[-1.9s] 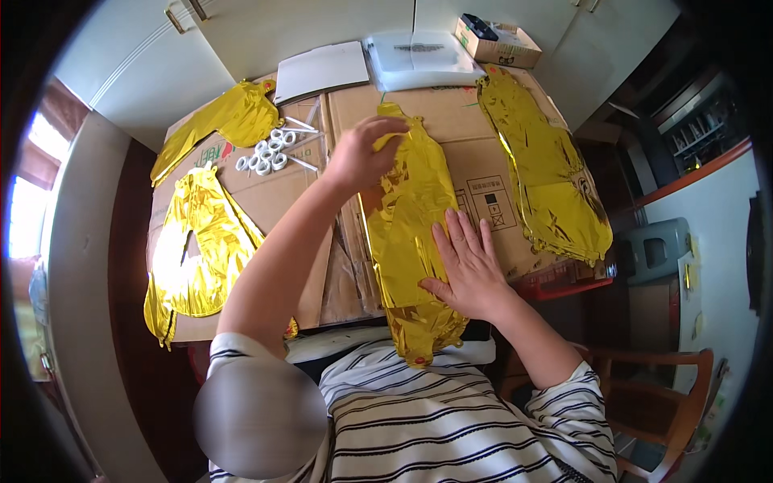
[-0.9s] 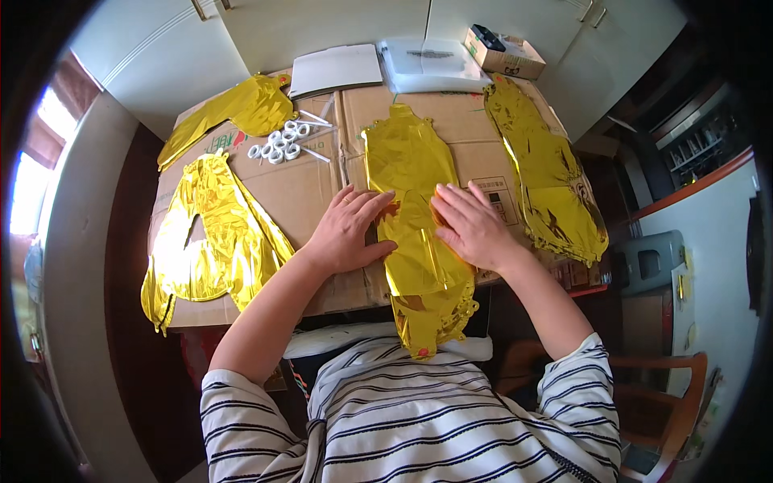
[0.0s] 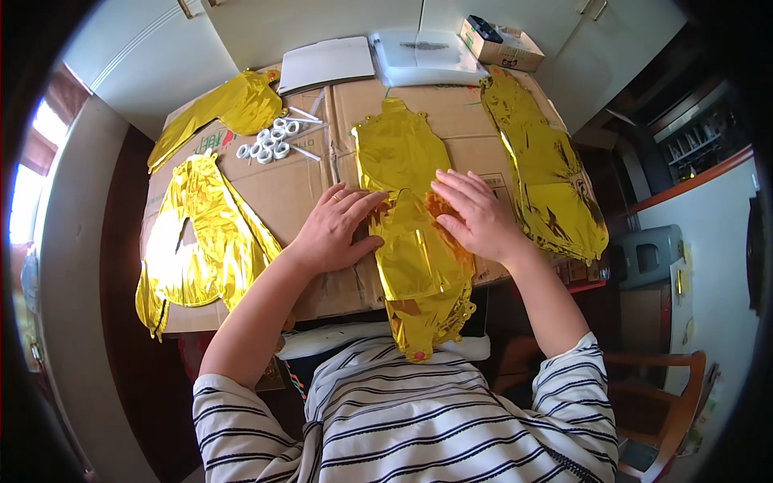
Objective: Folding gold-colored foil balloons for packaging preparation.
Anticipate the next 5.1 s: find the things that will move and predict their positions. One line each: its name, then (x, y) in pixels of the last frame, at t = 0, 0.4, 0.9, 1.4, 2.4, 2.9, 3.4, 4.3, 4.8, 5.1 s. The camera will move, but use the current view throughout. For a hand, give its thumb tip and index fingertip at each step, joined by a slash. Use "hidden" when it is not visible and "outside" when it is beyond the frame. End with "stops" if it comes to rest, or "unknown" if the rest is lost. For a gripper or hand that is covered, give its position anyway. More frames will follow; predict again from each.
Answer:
gold foil balloon: (409, 217) (414, 215) (413, 218) (415, 219) (419, 219) (413, 219) (417, 227) (429, 239) stops
left hand: (375, 241)/(383, 191) (376, 252)/(377, 182) (378, 279)/(374, 182) (384, 249)/(382, 181) (377, 252)/(380, 181) (357, 232)/(356, 201) (374, 265)/(373, 236) (369, 267)/(369, 268) (380, 268)/(375, 263) (385, 262)/(379, 268)
right hand: (440, 220)/(435, 184) (455, 229)/(452, 190) (461, 252)/(452, 192) (450, 235)/(443, 182) (388, 323)/(379, 269) (392, 322)/(383, 270) (485, 286)/(486, 290) (466, 285)/(460, 290) stops

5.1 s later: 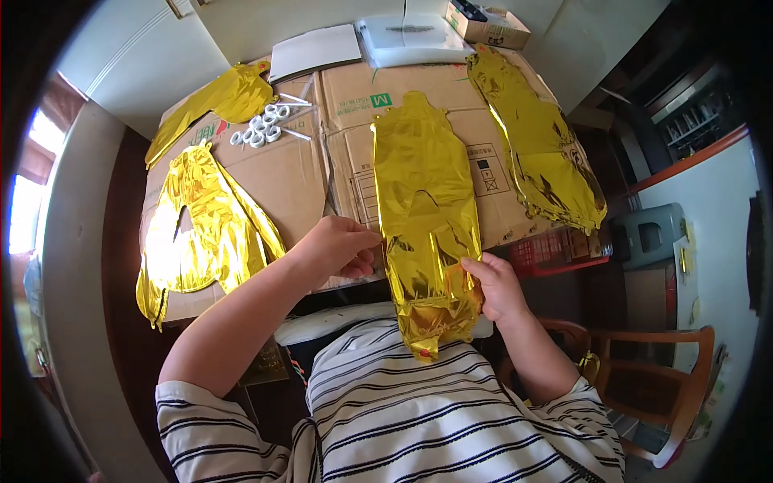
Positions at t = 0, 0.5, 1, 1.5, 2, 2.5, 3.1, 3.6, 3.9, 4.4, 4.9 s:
gold foil balloon: (426, 211) (429, 216) (428, 215) (428, 213) (427, 212) (427, 212) (427, 212) (418, 200) stops
left hand: (379, 234)/(374, 242) (388, 239)/(373, 250) (387, 236)/(377, 238) (381, 231)/(380, 232) (384, 232)/(377, 229) (381, 237)/(367, 210) (379, 239)/(368, 213) (376, 232)/(381, 208) (376, 232)/(380, 206) stops
right hand: (464, 258)/(456, 259) (466, 257)/(457, 259) (462, 256)/(454, 258) (462, 255)/(454, 258) (461, 256)/(455, 259) (460, 254)/(455, 261) (460, 257)/(458, 267) (462, 230)/(462, 243) (460, 230)/(461, 240) (467, 237)/(462, 237) (480, 186)/(481, 178)

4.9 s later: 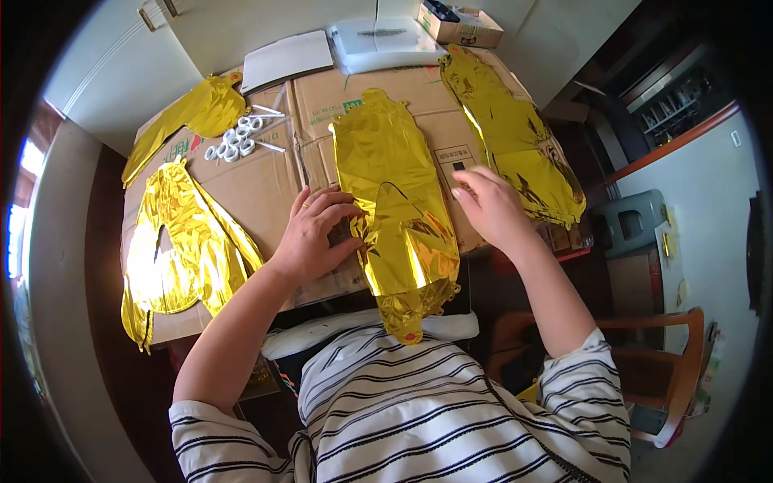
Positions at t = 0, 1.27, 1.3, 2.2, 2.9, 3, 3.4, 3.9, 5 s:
left hand: (354, 243)/(357, 211) (354, 237)/(350, 183) (353, 235)/(348, 180) (323, 137)/(316, 113) (325, 137)/(315, 130) (328, 140)/(319, 142) (334, 151)/(321, 157) (332, 141)/(325, 135) (361, 222)/(358, 207)
right hand: (457, 190)/(459, 181) (387, 278)/(370, 257) (387, 278)/(370, 257) (387, 282)/(364, 258) (386, 282)/(362, 257) (386, 283)/(363, 258) (386, 284)/(361, 258) (385, 283)/(361, 257) (437, 240)/(433, 219)

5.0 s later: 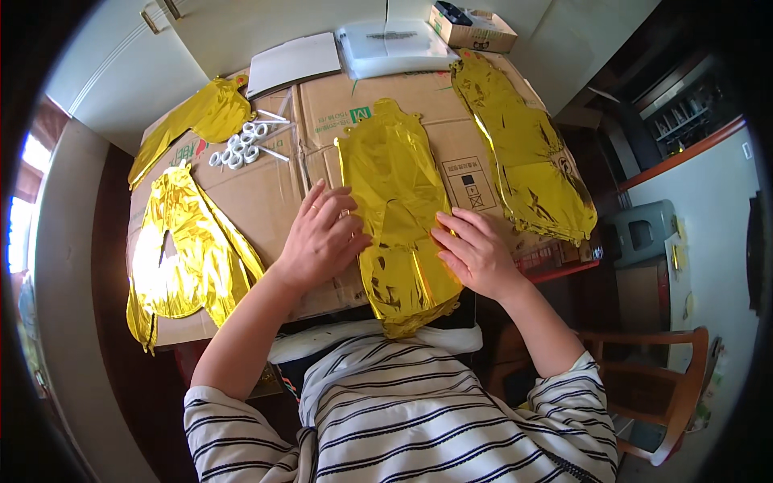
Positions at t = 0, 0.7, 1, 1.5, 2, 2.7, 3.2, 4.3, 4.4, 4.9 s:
gold foil balloon: (397, 217) (401, 221) (401, 225) (401, 231) (400, 220) (401, 219) (403, 220) (401, 180) (398, 198) (397, 197)
left hand: (364, 235)/(360, 221) (377, 290)/(371, 273) (382, 301)/(377, 282) (382, 302)/(375, 283) (375, 297)/(375, 278) (373, 296)/(375, 280) (370, 297)/(374, 284) (355, 262)/(368, 253) (366, 276)/(375, 263) (391, 259)/(398, 215)
right hand: (442, 254)/(438, 233) (454, 267)/(453, 247) (456, 277)/(458, 254) (453, 281)/(453, 256) (457, 272)/(454, 255) (458, 272)/(456, 260) (462, 271)/(458, 262) (470, 238)/(462, 232) (466, 246)/(461, 240) (465, 251)/(453, 242)

